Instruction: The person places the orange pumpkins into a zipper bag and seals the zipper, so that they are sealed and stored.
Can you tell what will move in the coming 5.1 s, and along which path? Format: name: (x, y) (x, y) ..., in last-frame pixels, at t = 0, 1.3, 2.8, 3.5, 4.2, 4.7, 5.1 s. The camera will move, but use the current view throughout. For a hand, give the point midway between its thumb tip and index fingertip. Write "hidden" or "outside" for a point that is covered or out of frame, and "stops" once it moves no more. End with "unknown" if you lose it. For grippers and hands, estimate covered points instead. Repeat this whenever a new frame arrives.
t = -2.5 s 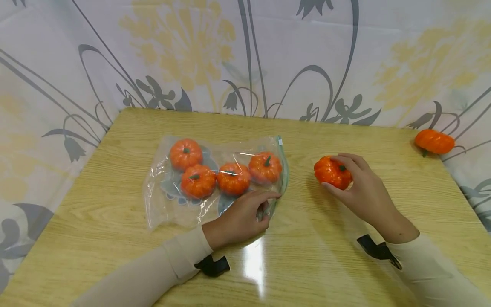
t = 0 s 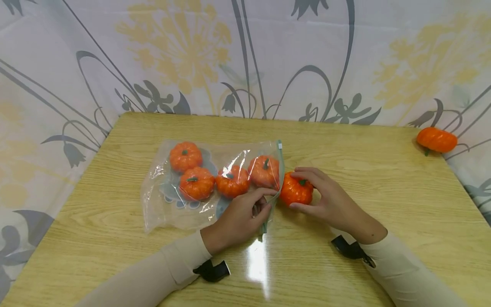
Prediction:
small orange pumpkin: (296, 189) (286, 193) (278, 190) (276, 190) (273, 190) stops
left hand: (277, 200) (281, 204) (284, 211) stops

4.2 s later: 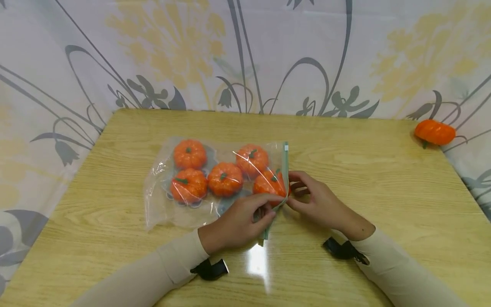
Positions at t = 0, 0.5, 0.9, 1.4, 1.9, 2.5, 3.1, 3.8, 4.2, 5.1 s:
right hand: (286, 187) (285, 188) (288, 188) (286, 188) (284, 189) (287, 186) (337, 157) (375, 134) (387, 127) (415, 124)

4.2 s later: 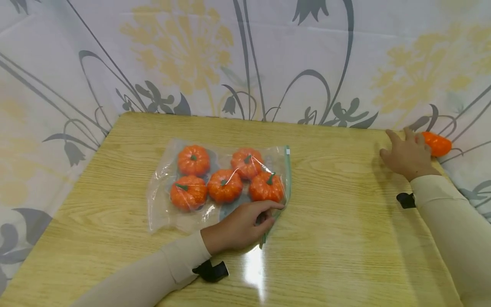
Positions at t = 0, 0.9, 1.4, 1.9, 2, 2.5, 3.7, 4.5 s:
small orange pumpkin: (436, 144) (427, 137) (424, 141) (418, 146) (417, 146) (397, 143) (336, 154) (306, 162)
right hand: (386, 138) (413, 136) (428, 144) (424, 149) (422, 148) (401, 144) (343, 151) (320, 158)

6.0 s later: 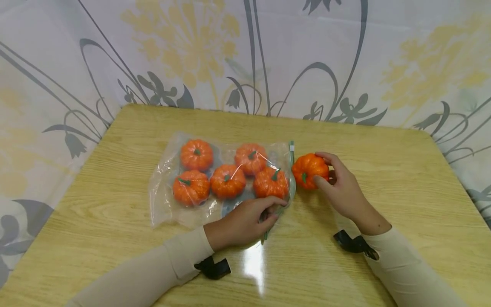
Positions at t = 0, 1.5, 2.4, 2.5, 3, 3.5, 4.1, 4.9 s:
small orange pumpkin: (311, 171) (308, 176) (308, 177) (307, 176) (307, 176) (305, 177) (304, 183) (303, 184)
right hand: (315, 163) (313, 167) (313, 166) (313, 167) (313, 166) (311, 166) (307, 171) (308, 172)

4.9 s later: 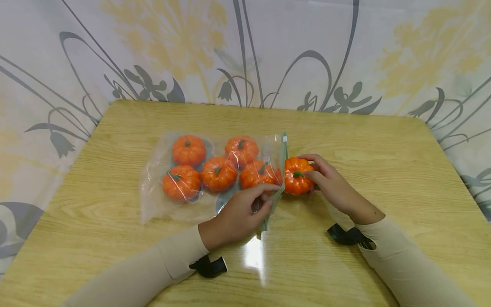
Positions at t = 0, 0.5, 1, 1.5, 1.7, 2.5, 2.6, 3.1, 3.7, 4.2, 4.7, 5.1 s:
small orange pumpkin: (297, 176) (296, 177) (289, 171) (285, 170) (283, 168) (272, 173) (272, 172) (273, 173) (271, 168) stops
left hand: (279, 196) (279, 196) (281, 198) (281, 201) (281, 200) (282, 203) stops
right hand: (302, 164) (300, 166) (297, 161) (295, 165) (293, 165) (289, 176) (289, 174) (291, 173) (292, 171) (290, 172) (299, 151) (288, 143)

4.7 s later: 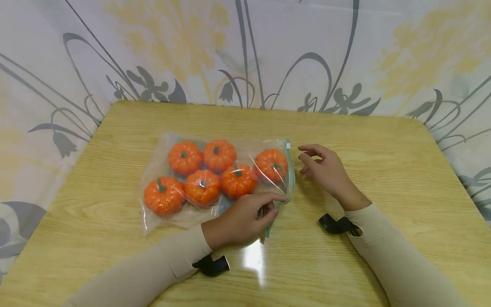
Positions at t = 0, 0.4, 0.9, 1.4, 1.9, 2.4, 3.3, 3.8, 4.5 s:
clear plastic zipper bag: (219, 179) (218, 180) (218, 180) (218, 180) (219, 184) (224, 186) stops
left hand: (285, 205) (285, 206) (285, 207) (285, 206) (285, 161) (285, 129) (283, 144) (281, 139) (279, 133)
right hand: (300, 152) (289, 144) (285, 155) (285, 154) (285, 154) (285, 153) (286, 149) (285, 151) (281, 157)

